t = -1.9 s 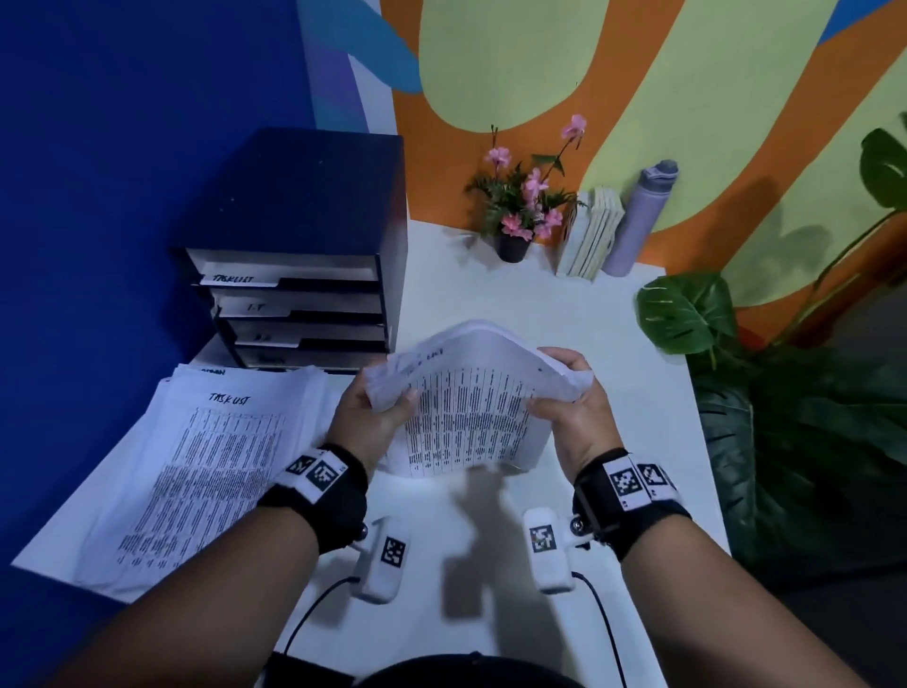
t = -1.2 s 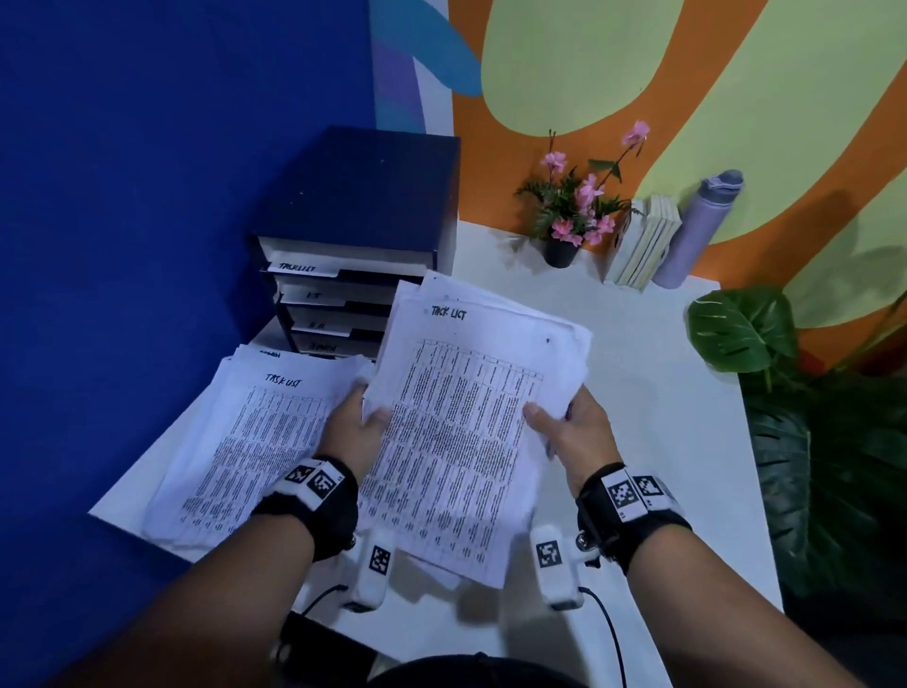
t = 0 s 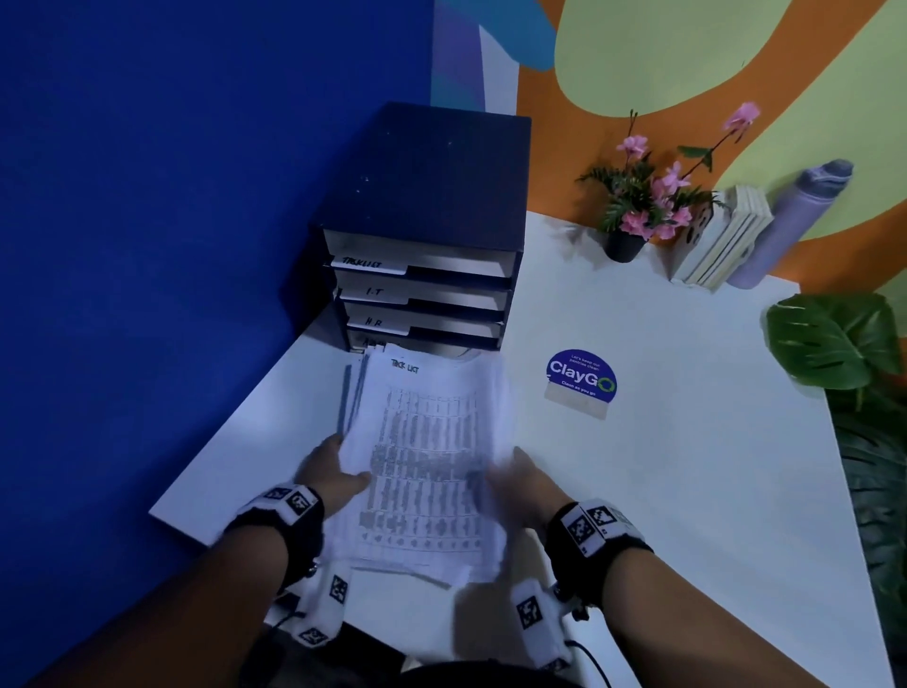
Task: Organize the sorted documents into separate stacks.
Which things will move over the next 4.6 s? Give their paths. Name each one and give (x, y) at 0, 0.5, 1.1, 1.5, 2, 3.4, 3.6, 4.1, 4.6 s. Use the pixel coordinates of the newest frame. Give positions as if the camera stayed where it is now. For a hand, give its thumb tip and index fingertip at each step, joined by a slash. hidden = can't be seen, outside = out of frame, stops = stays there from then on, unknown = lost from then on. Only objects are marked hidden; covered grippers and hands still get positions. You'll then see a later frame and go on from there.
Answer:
thick stack of mixed documents: (422, 465) (524, 492) (645, 425) (657, 433) (676, 431) (549, 543) (545, 550) (538, 554) (556, 556)
left hand: (377, 470)/(346, 443) (467, 477)/(452, 423) (593, 417)/(560, 387) (601, 412)/(566, 373) (609, 333)/(563, 324) (486, 489)/(459, 444) (484, 495)/(462, 440) (472, 483)/(463, 439) (484, 485)/(478, 494)
right hand: (483, 471)/(495, 471) (582, 525)/(582, 498) (697, 438)/(743, 384) (743, 421)/(757, 345) (751, 400)/(741, 353) (612, 507)/(627, 502) (614, 522)/(623, 524) (608, 524)/(627, 513) (654, 551)/(662, 555)

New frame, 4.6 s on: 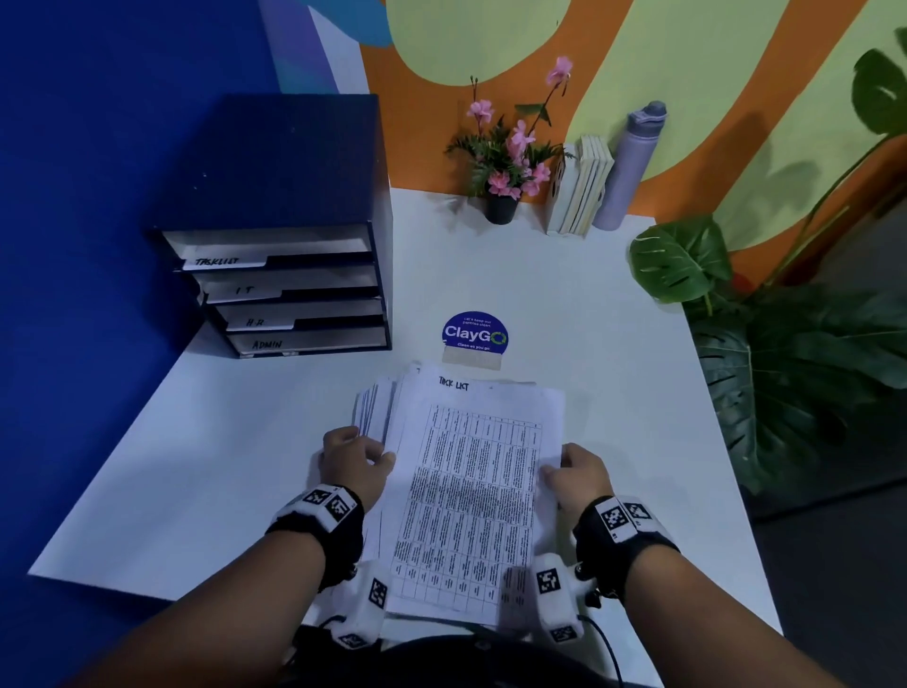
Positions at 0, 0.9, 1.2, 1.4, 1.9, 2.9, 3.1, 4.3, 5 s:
thick stack of mixed documents: (461, 499) (475, 505) (474, 504) (466, 507) (475, 506) (390, 510) (394, 503) (397, 498) (383, 486)
sheets headed Task List: hidden hidden hidden hidden hidden (502, 515) (504, 515) (497, 505) (490, 487)
left hand: (389, 453)/(384, 463) (383, 451)/(367, 439) (390, 455)/(370, 434) (393, 455)/(379, 445) (386, 450)/(388, 437) (364, 429)/(365, 434) (356, 422)/(357, 426) (405, 436)/(414, 424) (361, 412)/(363, 410)
right hand: (551, 473)/(555, 473) (567, 462)/(575, 472) (564, 461)/(576, 470) (549, 464)/(550, 473) (560, 457)/(566, 466) (564, 482)/(557, 465) (567, 475)/(569, 468) (560, 452)/(559, 448) (556, 438)/(547, 431)

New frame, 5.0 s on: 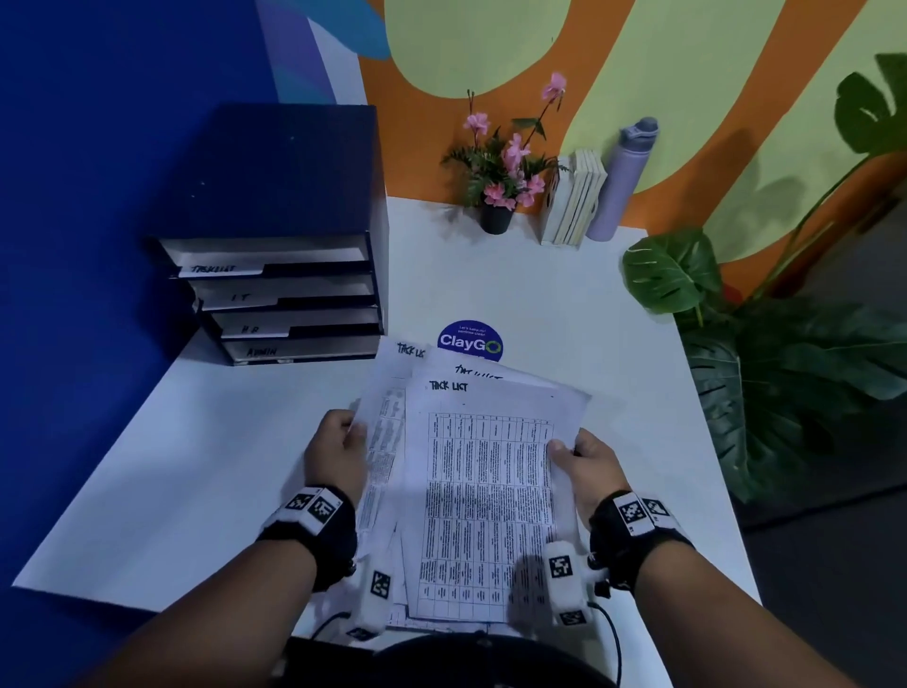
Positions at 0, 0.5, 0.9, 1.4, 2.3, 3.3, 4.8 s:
thick stack of mixed documents: (383, 496) (395, 507) (394, 506) (471, 519) (471, 519) (471, 519) (319, 481)
sheets headed Task List: (485, 496) (501, 511) (506, 515) (514, 493) (467, 377) (632, 368) (631, 381)
left hand: (357, 420)/(359, 418) (391, 481)/(363, 444) (392, 483)/(377, 469) (365, 460)/(352, 413) (406, 395)/(402, 367) (404, 450)/(391, 412) (301, 455)/(304, 412)
right hand: (551, 448)/(542, 440) (574, 461)/(582, 464) (568, 469)/(563, 458) (584, 449)/(581, 438) (530, 432)/(529, 411) (618, 453)/(603, 408) (427, 466)/(457, 444)

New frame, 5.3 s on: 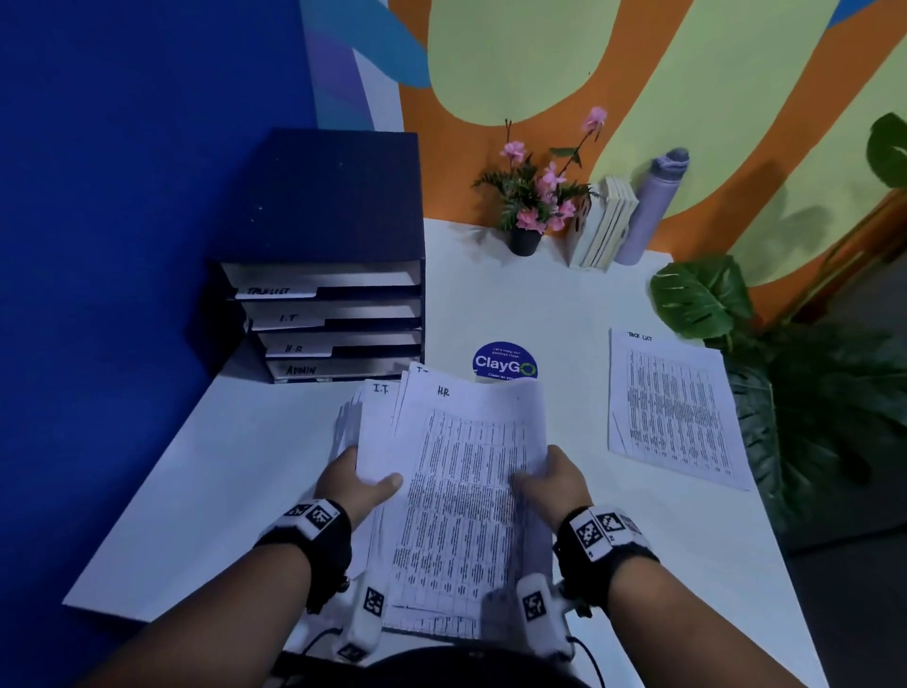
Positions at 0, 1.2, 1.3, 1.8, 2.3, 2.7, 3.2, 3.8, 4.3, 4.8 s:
thick stack of mixed documents: (439, 504) (398, 511) (399, 513) (396, 516) (403, 512) (396, 521) (397, 524) (395, 517) (395, 511) (467, 582)
sheets headed HR: hidden (496, 507) (509, 508) (507, 510) (522, 512) (499, 522) (506, 538) (505, 523) (500, 516) (502, 422)
left hand: (394, 473)/(380, 456) (400, 458)/(386, 455) (387, 460)/(383, 455) (402, 446)/(404, 451) (383, 462)/(385, 453) (405, 467)/(375, 422) (396, 472)/(377, 439) (386, 452)/(384, 446) (388, 439)/(389, 442) (418, 423)/(408, 365)
right hand: (516, 474)/(530, 469) (548, 480)/(547, 474) (559, 482)/(560, 476) (558, 488)/(552, 479) (569, 500)/(572, 489) (554, 488)/(551, 486) (556, 501)/(570, 498) (560, 490)/(563, 469) (559, 485)/(559, 466) (570, 383)/(577, 380)

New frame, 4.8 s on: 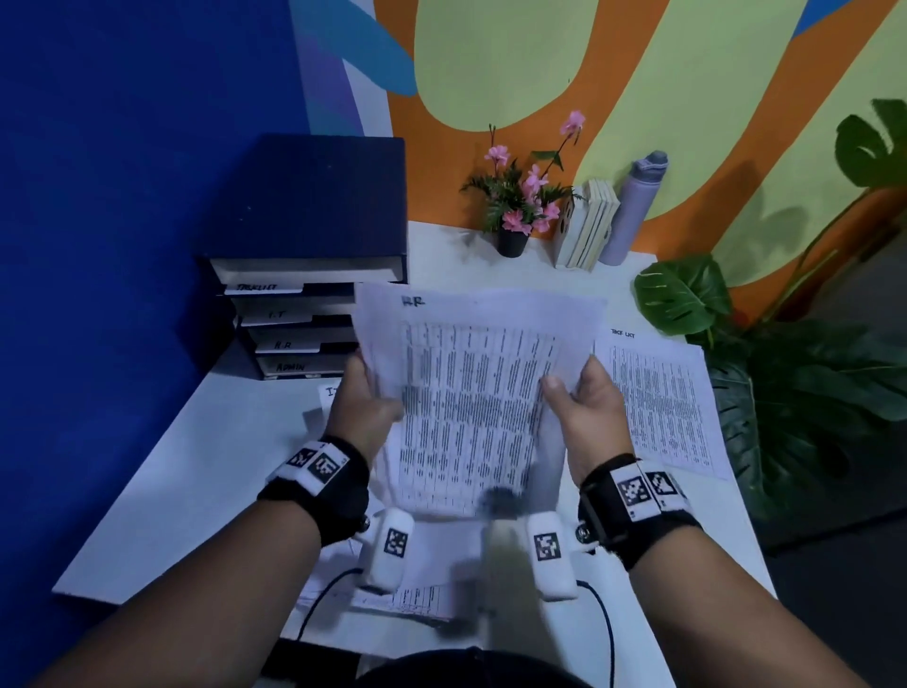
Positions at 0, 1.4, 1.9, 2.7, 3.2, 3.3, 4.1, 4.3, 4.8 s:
thick stack of mixed documents: (411, 560) (411, 560) (411, 560) (409, 516) (357, 509) (355, 508) (350, 497) stops
sheets headed HR: (471, 401) (611, 540) (639, 560) (660, 528) stops
sheets headed I.T.: hidden (416, 482) (416, 482) (425, 489) (455, 481) (455, 481) (472, 500) (481, 508) (480, 502)
left hand: (397, 410)/(389, 356) (399, 483)/(381, 433) (409, 539)/(395, 469) (384, 513)/(356, 453) (384, 528)/(342, 452) (387, 525)/(343, 450) (384, 514)/(342, 476) (394, 518)/(362, 497) (372, 474)/(367, 456)
right hand: (539, 368)/(548, 366) (684, 518)/(689, 485) (602, 543)/(600, 496) (504, 485)/(513, 485) (501, 471)/(518, 483) (497, 470)/(515, 486) (537, 499)/(533, 482) (543, 505)/(539, 495) (538, 488)/(542, 480)

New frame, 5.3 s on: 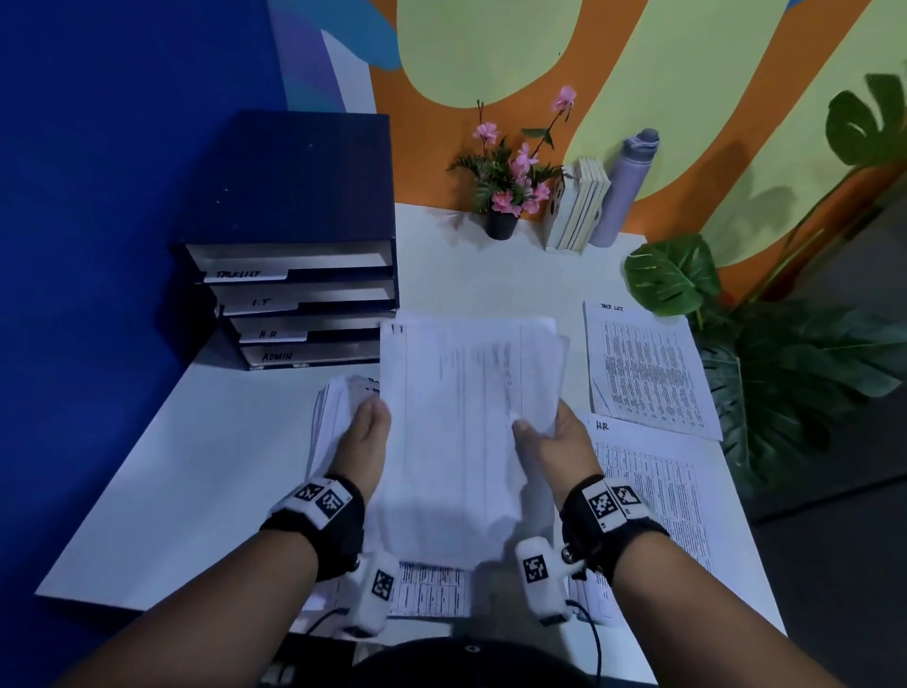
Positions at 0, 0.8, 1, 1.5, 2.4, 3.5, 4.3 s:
thick stack of mixed documents: (383, 546) (383, 546) (383, 546) (383, 546) (344, 510) (362, 529) (364, 521)
sheets headed I.T.: (461, 440) (447, 357) (522, 343) (525, 342) (519, 347) stops
left hand: (387, 400)/(399, 400) (380, 403)/(372, 378) (375, 433)/(365, 402) (377, 472)/(368, 441) (328, 486)/(325, 462) (342, 448)/(333, 447) (362, 441)/(364, 427)
right hand: (517, 423)/(518, 399) (528, 414)/(530, 415) (575, 404)/(578, 390) (564, 374)/(585, 350) (458, 477)/(462, 462) (521, 469)/(528, 476) (527, 481)/(521, 471)

